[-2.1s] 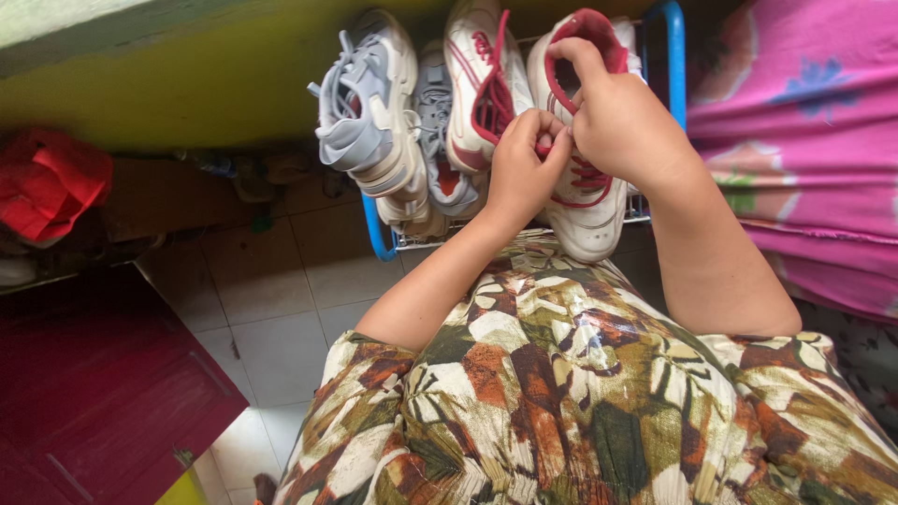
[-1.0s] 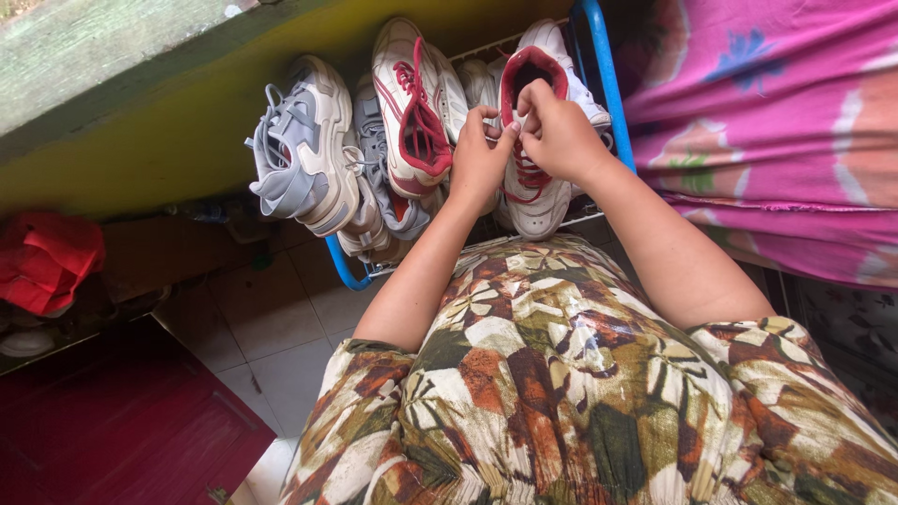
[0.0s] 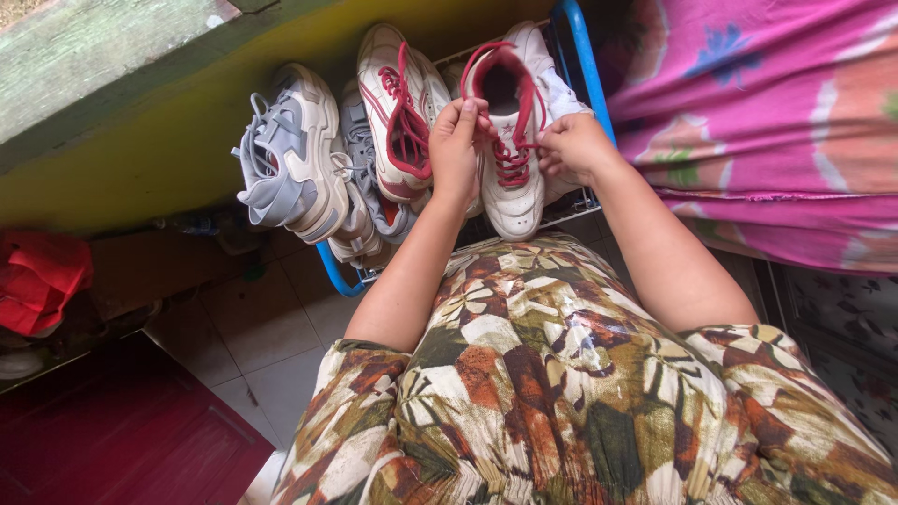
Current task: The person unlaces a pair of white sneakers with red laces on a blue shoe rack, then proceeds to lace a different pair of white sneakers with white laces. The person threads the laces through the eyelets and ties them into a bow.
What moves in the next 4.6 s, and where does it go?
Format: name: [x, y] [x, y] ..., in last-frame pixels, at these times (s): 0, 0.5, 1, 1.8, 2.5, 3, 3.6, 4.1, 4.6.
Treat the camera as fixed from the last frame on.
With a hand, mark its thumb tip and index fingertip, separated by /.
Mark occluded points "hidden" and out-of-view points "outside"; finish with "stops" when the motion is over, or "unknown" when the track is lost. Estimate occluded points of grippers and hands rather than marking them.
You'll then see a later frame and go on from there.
white sneaker with red laces: [511, 146] [528, 132] [514, 137] [513, 135] [517, 140] [520, 137] [517, 144] stops
left hand: [470, 104]/[485, 106] [486, 96]/[495, 97] [515, 106]/[509, 84] [498, 132]/[483, 118] [516, 147]/[503, 127] [490, 137]/[487, 117] [497, 143]/[495, 112] [505, 143]/[500, 114] [494, 139]/[501, 116]
right hand: [542, 131]/[543, 143] [533, 93]/[534, 91] [527, 97]/[520, 89] [515, 137]/[531, 128] [510, 122]/[514, 139] [531, 132]/[530, 134] [544, 134]/[546, 130] [520, 136]/[525, 127] [495, 143]/[517, 137]

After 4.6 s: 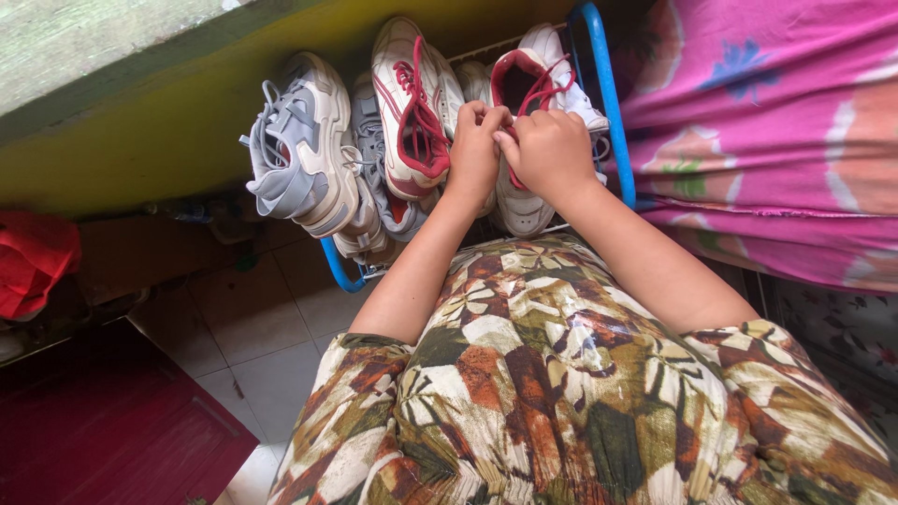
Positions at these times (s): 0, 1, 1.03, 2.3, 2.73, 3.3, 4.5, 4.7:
left hand: [498, 136]/[506, 113] [497, 134]/[503, 113] [497, 134]/[502, 114] [510, 147]/[509, 142] [506, 148]/[509, 144] [521, 128]/[509, 128] [524, 120]/[514, 122] [521, 116]/[512, 121]
right hand: [499, 140]/[521, 134] [533, 149]/[543, 145] [535, 142]/[545, 139] [527, 126]/[522, 109] [521, 141]/[520, 128] [542, 144]/[555, 138] [542, 147]/[561, 151] [518, 149]/[532, 148]

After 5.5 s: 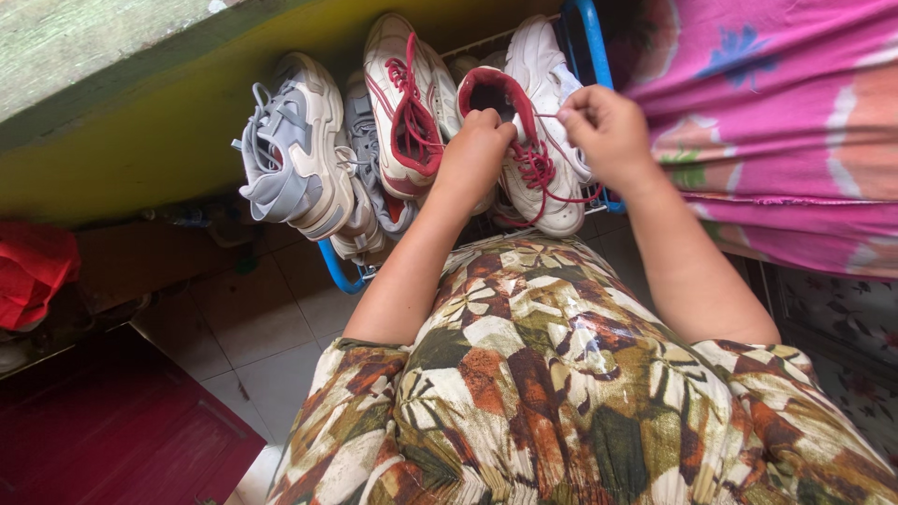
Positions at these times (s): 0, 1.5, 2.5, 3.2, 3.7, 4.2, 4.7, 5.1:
white sneaker with red laces: [526, 151] [520, 152] [528, 153] [525, 153] [529, 153] [523, 149] [506, 134] [503, 139]
left hand: [503, 151]/[506, 137] [504, 139]/[506, 120] [514, 167]/[518, 131] [510, 147]/[511, 122] [512, 145]/[509, 121] [508, 116]/[500, 130] [473, 86]/[489, 106] [475, 86]/[487, 109]
right hand: [559, 116]/[562, 115] [511, 156]/[518, 151] [523, 147]/[524, 139] [516, 156]/[531, 151] [529, 133]/[531, 124] unknown

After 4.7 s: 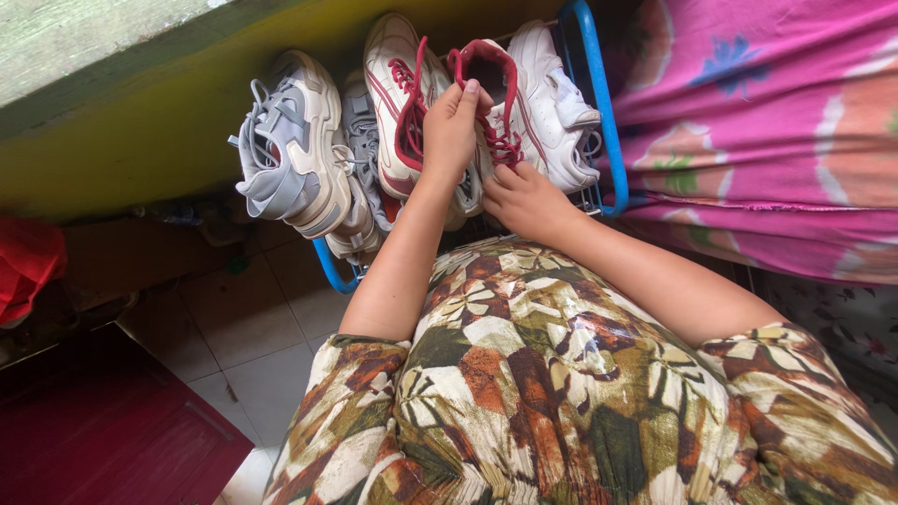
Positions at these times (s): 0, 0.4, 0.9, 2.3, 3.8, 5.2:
left hand: [472, 83]/[487, 104] [473, 83]/[485, 107] [489, 96]/[486, 102] [504, 118]/[498, 110] [488, 122]/[488, 107] [508, 74]/[520, 85]
right hand: [500, 211]/[495, 201] [505, 147]/[505, 112] [543, 92]/[555, 86] [516, 114]/[523, 98] [514, 129]/[498, 100] [522, 64]/[519, 73]

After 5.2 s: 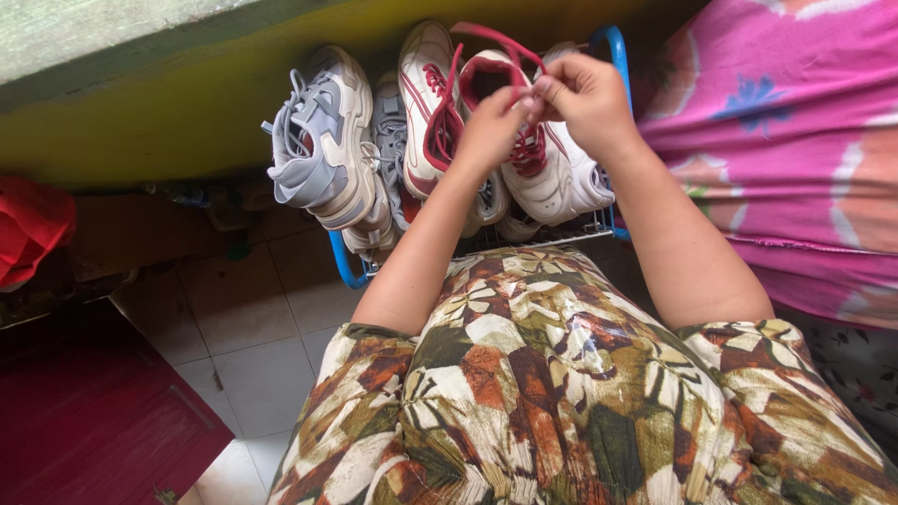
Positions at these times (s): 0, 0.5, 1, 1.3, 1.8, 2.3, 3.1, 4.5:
left hand: [524, 91]/[534, 103] [514, 80]/[528, 85] [535, 82]/[540, 75] [529, 85]/[529, 58] [519, 104]/[514, 96] [509, 103]/[498, 85] [498, 128]/[500, 118] [525, 110]/[506, 95]
right hand: [540, 83]/[537, 90] [565, 49]/[561, 57] [511, 112]/[513, 89] [516, 95]/[513, 87] [520, 103]/[526, 90] [564, 74]/[561, 77] [537, 133]/[542, 125] [535, 101]/[527, 99]

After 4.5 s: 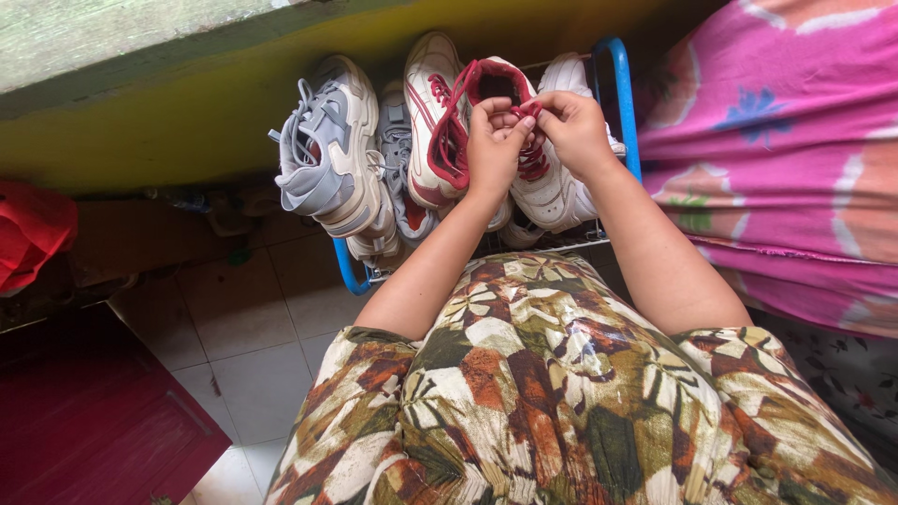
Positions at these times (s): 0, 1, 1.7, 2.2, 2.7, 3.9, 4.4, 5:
white sneaker with red laces: [529, 144] [525, 147] [519, 141] [518, 134] [398, 100] [379, 92] [350, 114] [351, 120]
left hand: [525, 118]/[507, 103] [516, 115]/[505, 113] [487, 101]/[473, 110] [481, 125]/[454, 97] [356, 126]/[325, 92] [473, 147]/[447, 95] [441, 157]/[440, 116] [439, 155]/[435, 119]
right hand: [535, 109]/[527, 107] [527, 130]/[530, 113] [567, 121]/[576, 125] [522, 143]/[551, 91] [434, 75]/[441, 62] [490, 156]/[513, 126] [494, 153]/[497, 144] [477, 161]/[495, 155]

